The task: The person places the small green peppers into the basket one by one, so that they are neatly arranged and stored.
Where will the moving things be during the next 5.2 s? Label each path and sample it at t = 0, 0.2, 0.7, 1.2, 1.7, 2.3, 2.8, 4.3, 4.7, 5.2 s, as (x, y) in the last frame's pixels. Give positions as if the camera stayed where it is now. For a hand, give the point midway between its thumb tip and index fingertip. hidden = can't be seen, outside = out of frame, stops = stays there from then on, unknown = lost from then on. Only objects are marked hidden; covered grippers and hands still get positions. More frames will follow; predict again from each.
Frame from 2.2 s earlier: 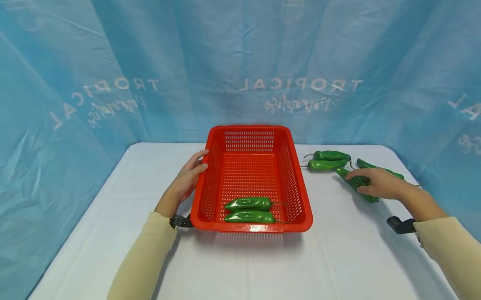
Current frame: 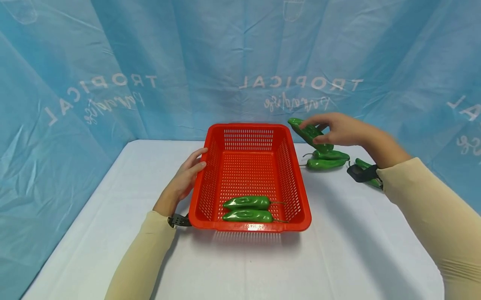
small green pepper: (311, 135) (303, 135) (278, 141) (262, 152) (249, 164) (246, 175) (247, 179) (248, 189) stops
right hand: (308, 135) (300, 135) (275, 142) (258, 154) (246, 164) (241, 175) (242, 180) (243, 189) stops

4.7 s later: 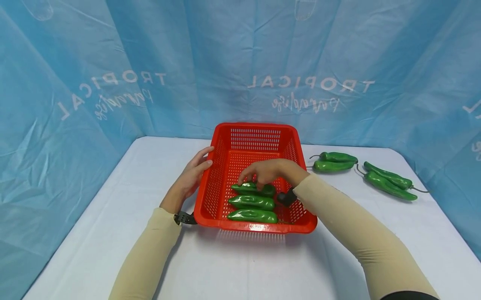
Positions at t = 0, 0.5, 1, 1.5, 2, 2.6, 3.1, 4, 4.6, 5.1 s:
right hand: (249, 189) (249, 188) (259, 178) (281, 169) (312, 167) (357, 170) (348, 168) (338, 163) (338, 162) (334, 165)

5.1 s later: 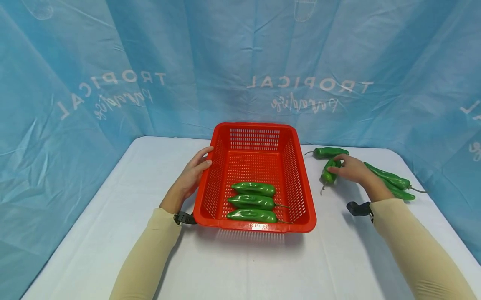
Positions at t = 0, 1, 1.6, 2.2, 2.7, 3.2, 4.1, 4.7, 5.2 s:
small green pepper: (331, 171) (331, 173) (331, 172) (332, 161) (325, 147) (311, 141) (272, 144) (258, 154) (255, 164)
right hand: (333, 165) (328, 169) (328, 169) (327, 158) (321, 146) (308, 141) (270, 144) (255, 155) (253, 164)

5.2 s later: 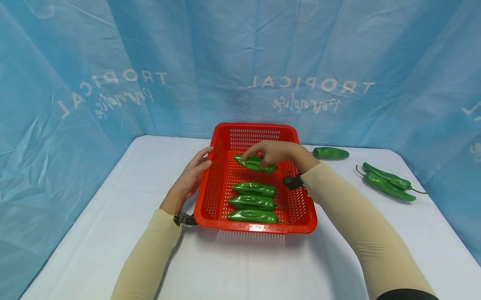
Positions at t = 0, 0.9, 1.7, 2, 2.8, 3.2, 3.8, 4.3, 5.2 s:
small green pepper: (256, 164) (256, 178) stops
right hand: (253, 165) (254, 180) (252, 180) (247, 179) (280, 158) (309, 158) (331, 158) (345, 163) (380, 169)

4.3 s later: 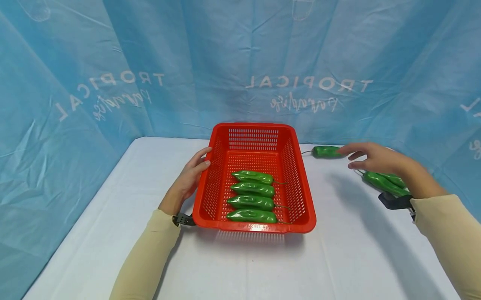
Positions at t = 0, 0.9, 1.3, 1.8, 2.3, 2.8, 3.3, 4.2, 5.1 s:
small green pepper: (391, 178) (391, 178) (391, 178) (385, 176) (386, 177) (386, 178) (391, 171) (383, 153) (363, 136)
right hand: (343, 161) (379, 167) (385, 164) (384, 171) (385, 173) (384, 175) (389, 168) (382, 149) (361, 134)

